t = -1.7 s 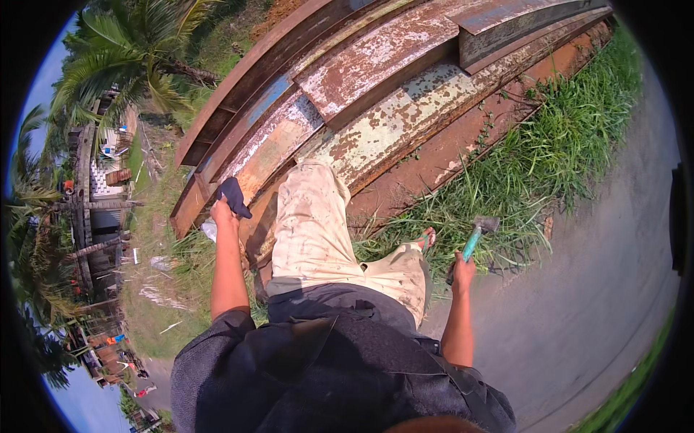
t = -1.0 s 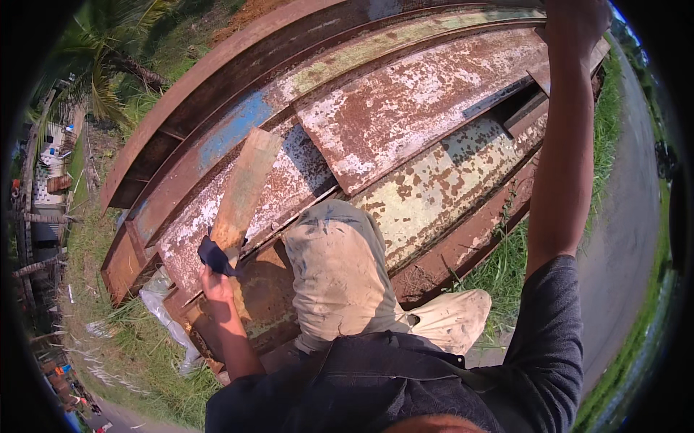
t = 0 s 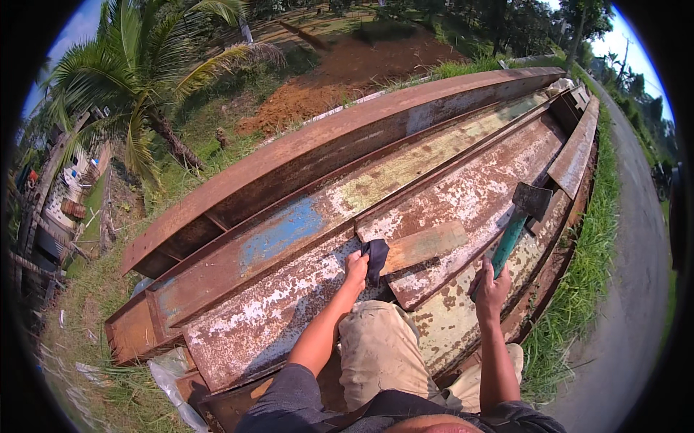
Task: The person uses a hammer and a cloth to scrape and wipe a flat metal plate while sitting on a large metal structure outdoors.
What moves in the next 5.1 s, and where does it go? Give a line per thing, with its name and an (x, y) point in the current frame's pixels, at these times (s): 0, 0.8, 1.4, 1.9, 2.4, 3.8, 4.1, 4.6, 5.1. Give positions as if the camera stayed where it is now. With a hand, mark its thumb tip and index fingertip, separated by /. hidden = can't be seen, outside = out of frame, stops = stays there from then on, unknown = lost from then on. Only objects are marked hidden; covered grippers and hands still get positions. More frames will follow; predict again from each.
hammer with green handle: (512, 233) (477, 290) (467, 313) (482, 331) (478, 330) (437, 269) (465, 237) (501, 282) (483, 314)
dark cloth: (375, 258) (302, 283) (353, 272) (383, 266) (382, 266) (298, 309) (295, 310) (380, 297) (383, 294)
flat rusty metal plate: (421, 247) (419, 247) (419, 247) (419, 247) (421, 248) (426, 257) (425, 268) (425, 268) (431, 270)
left hand: (368, 253)/(373, 254) (293, 282)/(295, 285) (355, 261)/(350, 269) (378, 262)/(370, 255) (381, 259)/(375, 260) (291, 311)/(285, 307) (289, 311)/(284, 309) (372, 281)/(367, 278) (381, 282)/(379, 286)
right hand: (488, 258)/(486, 267) (463, 307)/(461, 318) (460, 329)/(458, 340) (467, 354)/(464, 363) (463, 354)/(462, 363) (420, 271)/(417, 279) (455, 245)/(447, 260) (491, 307)/(478, 319) (472, 338)/(462, 350)

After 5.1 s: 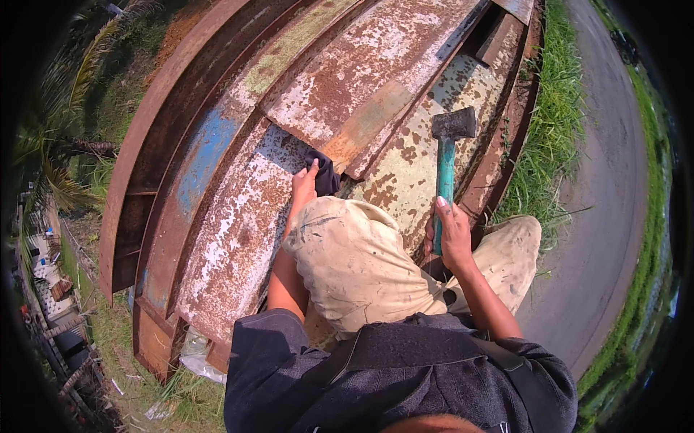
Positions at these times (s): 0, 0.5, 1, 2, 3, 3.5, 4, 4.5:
hammer with green handle: (446, 165) (442, 170) (391, 81) (340, 100) (359, 82) (345, 88) (382, 71) (408, 51)
dark cloth: (323, 173) (280, 115) (307, 131) (305, 130) (303, 125) (314, 127) (325, 116) (288, 157)
flat rusty metal plate: (365, 127) (329, 86) (341, 89) (337, 88) (338, 80) (350, 81) (362, 76) (332, 93)
left hand: (315, 161)/(316, 167) (281, 113)/(280, 111) (313, 143)/(319, 129) (324, 136)/(322, 134) (321, 132)/(322, 129) (329, 132)/(330, 126) (334, 128)/(333, 122) (271, 160)/(267, 153)
right hand: (442, 199)/(434, 215) (437, 203)/(432, 219) (385, 109)/(384, 130) (342, 118)/(350, 142) (350, 91)/(346, 109) (339, 96)/(343, 116) (371, 65)/(380, 72) (407, 71)/(414, 88)

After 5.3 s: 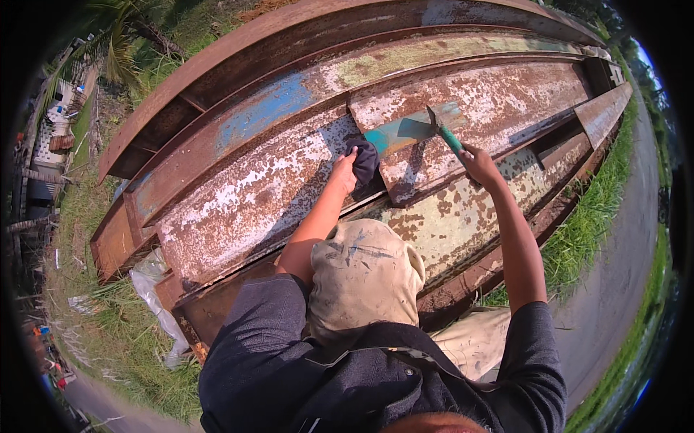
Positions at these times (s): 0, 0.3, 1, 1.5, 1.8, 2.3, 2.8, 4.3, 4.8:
hammer with green handle: (448, 136) (513, 119) (476, 151) (497, 127) (475, 128) (493, 123) (480, 126) (506, 161) (500, 257)
dark cloth: (363, 160) (385, 129) (378, 148) (364, 160) (358, 163) (365, 160) (351, 164) (344, 154) (339, 150)
flat rusty metal plate: (410, 128) (428, 109) (412, 131) (421, 129) (407, 131) (415, 128) (400, 132) (396, 131) (395, 149)
left hand: (352, 148)/(354, 150) (369, 136)/(364, 138) (375, 141)/(361, 134) (351, 154)/(348, 153) (346, 156)/(355, 155) (350, 147)/(363, 149) (333, 153)/(350, 153) (343, 137)/(338, 131) (316, 166)/(335, 159)
right hand: (459, 150)/(460, 145) (499, 135)/(497, 141) (489, 147)/(491, 160) (500, 145)/(506, 131) (489, 155)/(490, 132) (503, 144)/(503, 127) (500, 147)/(498, 127) (498, 184)/(509, 173) (490, 281)/(503, 273)

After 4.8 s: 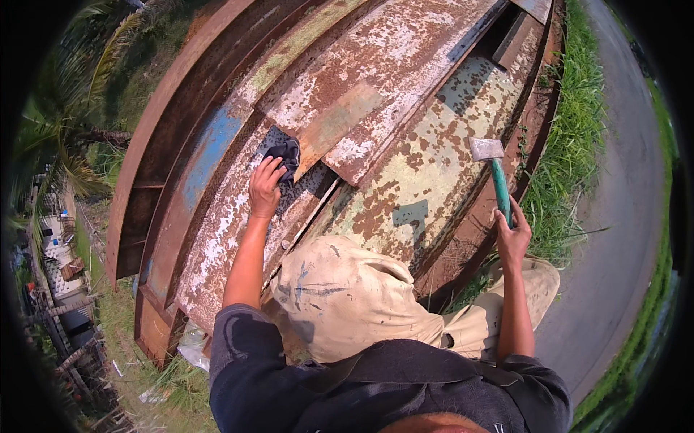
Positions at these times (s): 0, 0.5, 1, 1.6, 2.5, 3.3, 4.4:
hammer with green handle: (499, 182) (473, 197) (452, 210) (452, 210) (451, 215) (454, 216) (433, 187)
dark cloth: (283, 156) (269, 185) (279, 190) (291, 180) (289, 99) (287, 85) (272, 155)
flat rusty metal plate: (335, 126) (325, 132) (328, 132) (332, 130) (360, 127) (351, 123) (345, 146)
left hand: (270, 182)/(282, 166) (261, 189)/(262, 181) (261, 190)/(266, 187) (286, 166)/(286, 171) (296, 84)/(298, 89) (289, 70)/(288, 77) (272, 152)/(277, 150)
right hand: (499, 212)/(510, 196) (478, 221)/(479, 215) (463, 230)/(469, 216) (462, 231)/(470, 216) (461, 237)/(469, 227) (453, 241)/(461, 234) (432, 211)/(443, 215)

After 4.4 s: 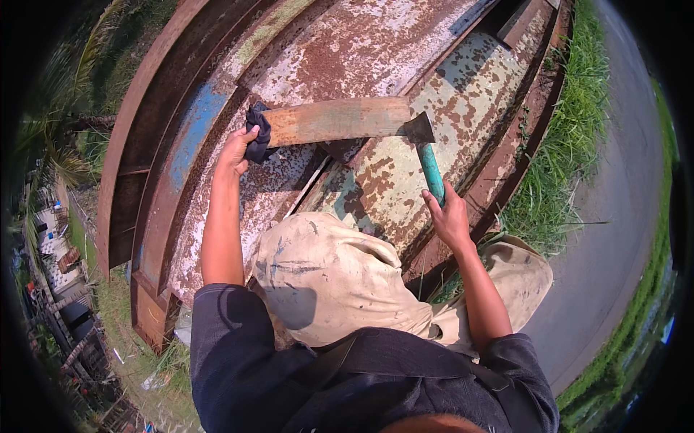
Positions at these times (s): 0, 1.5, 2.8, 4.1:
hammer with green handle: (429, 167) (440, 182) (438, 136) (471, 167)
dark cloth: (258, 132) (282, 51) (288, 58) (303, 51)
flat rusty metal plate: (335, 120) (351, 90) (353, 94) (367, 89)
left hand: (257, 129)/(263, 126) (287, 40)/(288, 46) (292, 51)/(277, 51) (290, 45)/(276, 51)
right hand: (427, 193)/(439, 197) (433, 201)/(438, 207) (437, 157)/(446, 166) (455, 183)/(459, 190)

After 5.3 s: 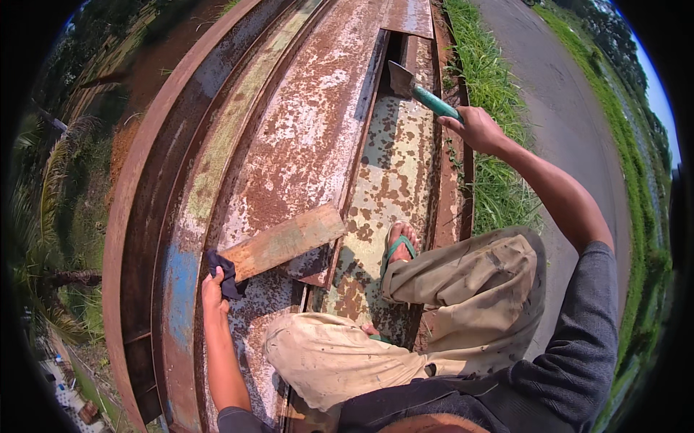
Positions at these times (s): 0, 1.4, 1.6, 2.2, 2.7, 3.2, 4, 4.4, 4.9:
hammer with green handle: (429, 100) (498, 138) (474, 101) (526, 15) (534, 16) (541, 20) (488, 19) (459, 19) (448, 28)
dark cloth: (226, 275) (330, 10) (329, 10) (334, 12) (328, 12) (323, 22) (320, 35) stops
flat rusty metal plate: (284, 241) (380, 39) (380, 39) (386, 37) (380, 37) (377, 43) (374, 54) (380, 54) (380, 51)
left hand: (219, 265)/(223, 263) (334, 5)/(333, 10) (331, 5)/(331, 8) (338, 9)/(337, 12) (333, 8)/(333, 13) (327, 17)/(326, 22) (326, 27)/(321, 35) (326, 29)/(326, 33) (328, 27)/(327, 32)
right hand: (439, 118)/(458, 127) (500, 134)/(499, 158) (474, 94)/(474, 112) (499, 6)/(489, 17) (509, 8)/(499, 19) (510, 12)/(496, 23) (485, 17)/(477, 26) (456, 15)/(451, 24) (452, 27)/(443, 34)

